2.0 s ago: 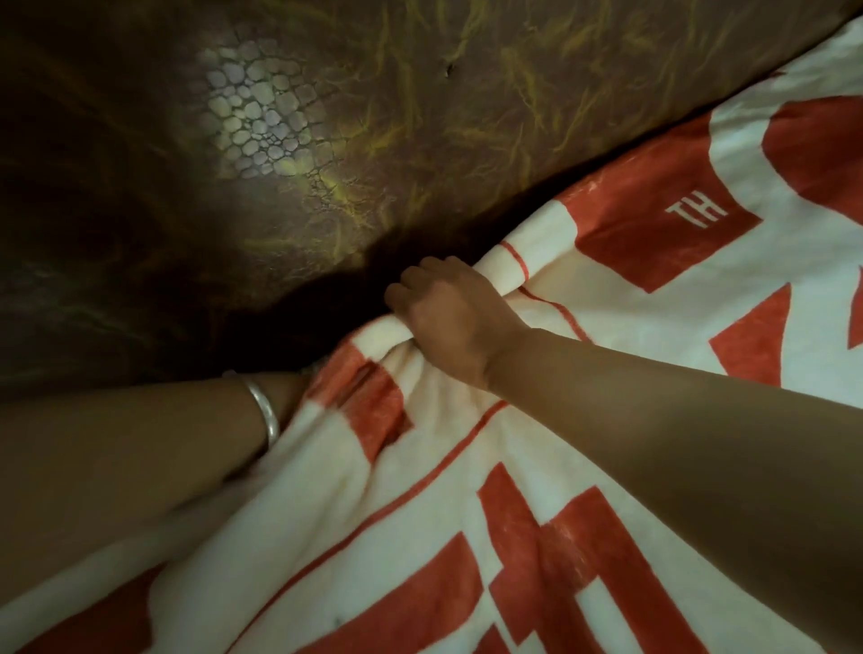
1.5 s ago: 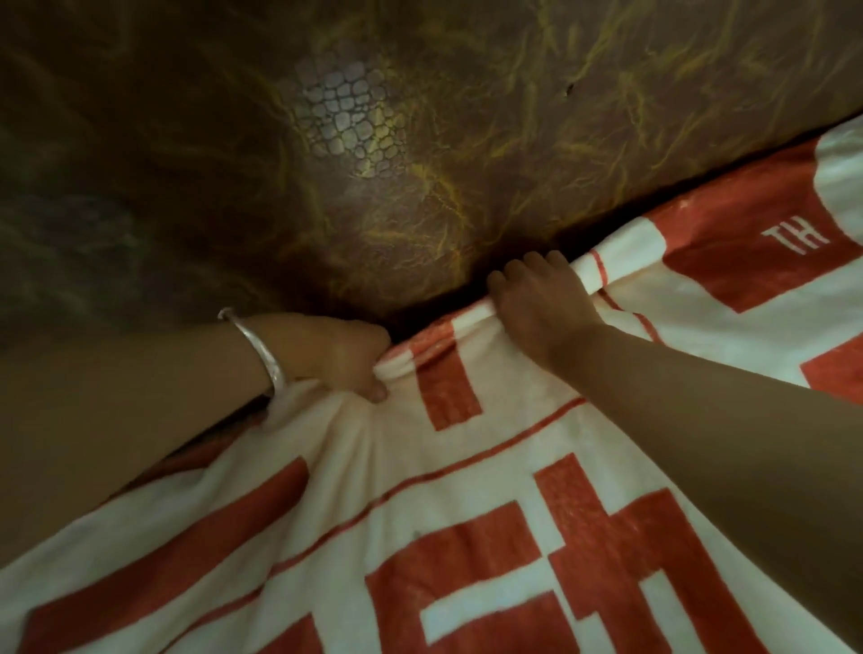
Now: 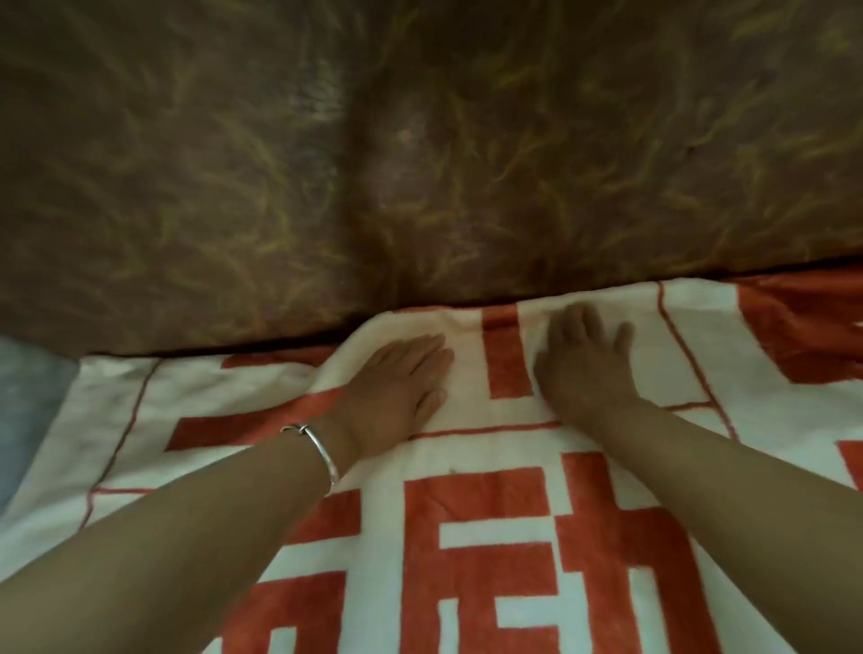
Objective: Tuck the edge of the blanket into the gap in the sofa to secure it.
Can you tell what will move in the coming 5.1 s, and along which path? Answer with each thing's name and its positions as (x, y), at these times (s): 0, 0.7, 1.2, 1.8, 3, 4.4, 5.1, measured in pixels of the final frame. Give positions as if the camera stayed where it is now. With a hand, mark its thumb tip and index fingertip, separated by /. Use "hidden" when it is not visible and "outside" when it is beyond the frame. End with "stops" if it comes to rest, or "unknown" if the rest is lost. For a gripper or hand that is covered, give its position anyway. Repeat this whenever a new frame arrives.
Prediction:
white blanket with red print: (539, 472) (415, 490) (371, 494) (385, 493) (597, 486) stops
left hand: (452, 382)/(451, 340) (217, 365)/(234, 352) (118, 364)/(124, 334) (92, 386)/(53, 356) outside/(309, 574) unknown
right hand: (545, 345)/(556, 306) (318, 344)/(318, 333) (267, 334)/(265, 319) (250, 376)/(259, 353) (421, 589)/(396, 512) unknown

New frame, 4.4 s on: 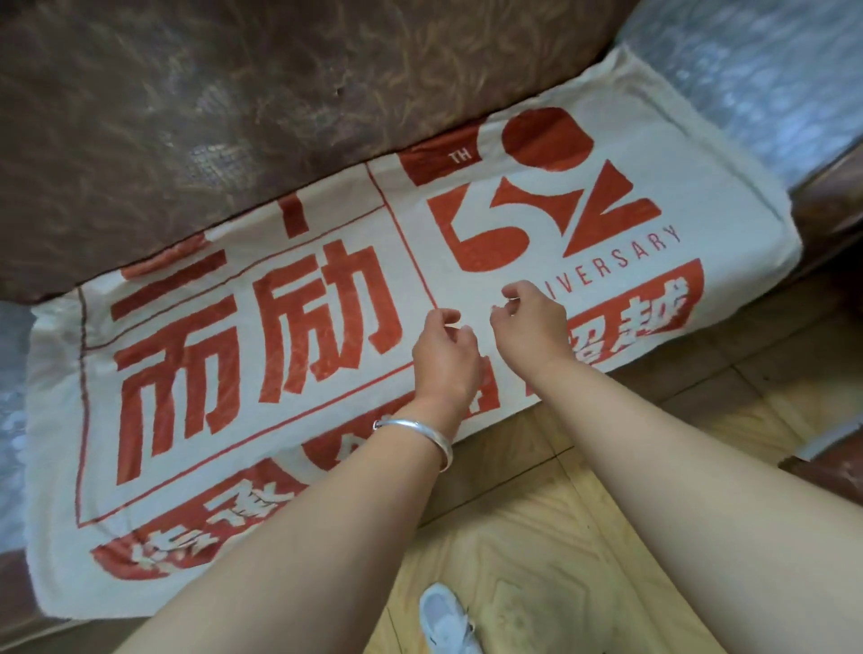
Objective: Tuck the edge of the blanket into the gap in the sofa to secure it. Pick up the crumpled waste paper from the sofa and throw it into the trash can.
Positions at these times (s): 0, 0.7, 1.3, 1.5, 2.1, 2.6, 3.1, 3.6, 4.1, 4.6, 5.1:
left hand: (463, 321)/(457, 304) outside outside outside unknown
right hand: (502, 300)/(508, 278) outside outside outside unknown

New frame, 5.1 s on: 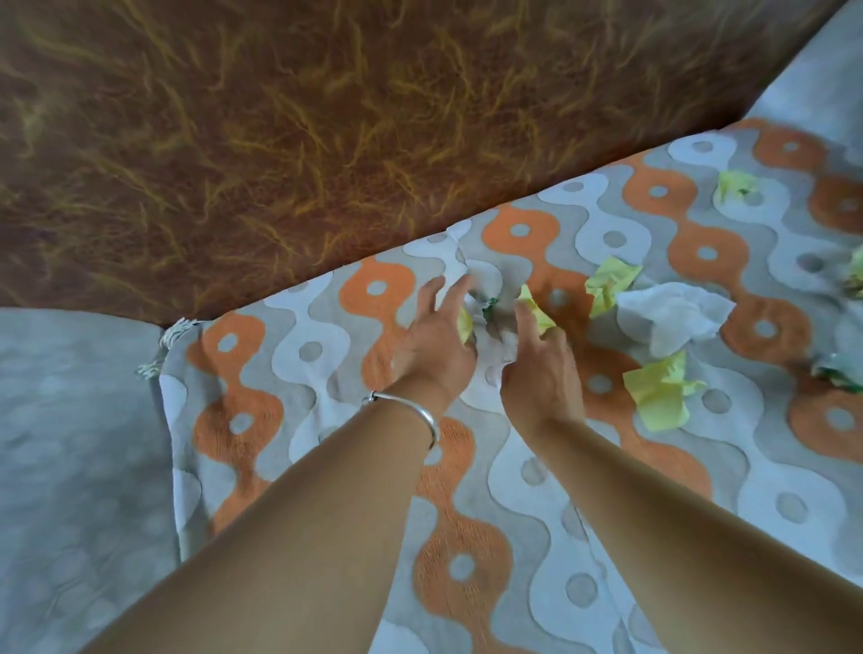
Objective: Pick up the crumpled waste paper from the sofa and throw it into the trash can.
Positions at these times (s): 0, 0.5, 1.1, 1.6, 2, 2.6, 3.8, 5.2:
small crumpled yellow paper: (465, 324) (491, 324) hidden hidden hidden hidden hidden hidden
yellow paper strip: hidden (531, 418) (736, 455) outside outside hidden hidden hidden
white paper scrap: hidden hidden (700, 443) outside outside hidden hidden hidden
twisted yellow paper: (535, 313) (524, 344) (786, 376) outside outside hidden hidden hidden
white and green wrapper: (483, 306) (494, 316) (743, 457) outside outside outside hidden hidden
large white tissue: (674, 314) (674, 314) (674, 314) (674, 314) (674, 314) (674, 314) (674, 314) (630, 269)
yellow paper ball: (856, 270) (856, 270) (856, 270) (856, 270) (856, 270) (856, 270) (856, 270) (844, 255)
left hand: (460, 335)/(469, 268) (494, 333)/(483, 302) (832, 336)/(818, 352) outside outside outside (721, 397)/(704, 349) (664, 285)/(654, 275)
right hand: (526, 361)/(520, 291) (557, 354)/(548, 341) (811, 399)/(810, 425) outside outside outside (782, 384)/(853, 335) (846, 292)/(822, 246)

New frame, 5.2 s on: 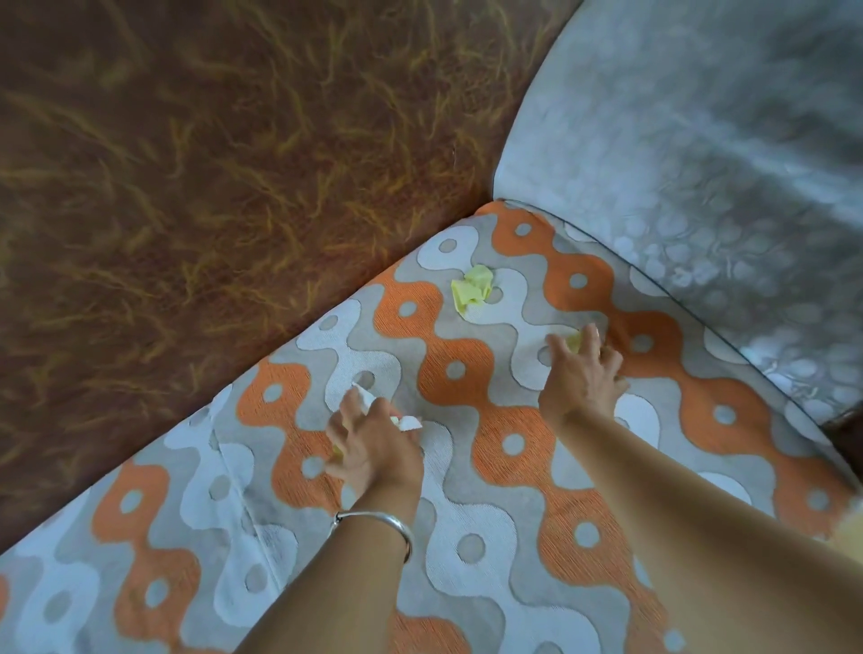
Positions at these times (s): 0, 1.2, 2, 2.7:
large white tissue: (384, 409) (474, 350) outside outside
crinkled yellow paper wad: (472, 289) (510, 351) outside outside
yellow paper ball: (574, 341) hidden hidden outside
green candy wrapper: hidden (521, 399) outside outside
left hand: (410, 425)/(401, 414) (480, 339)/(478, 336) outside outside
right hand: (575, 388)/(553, 337) (516, 356)/(532, 365) outside outside

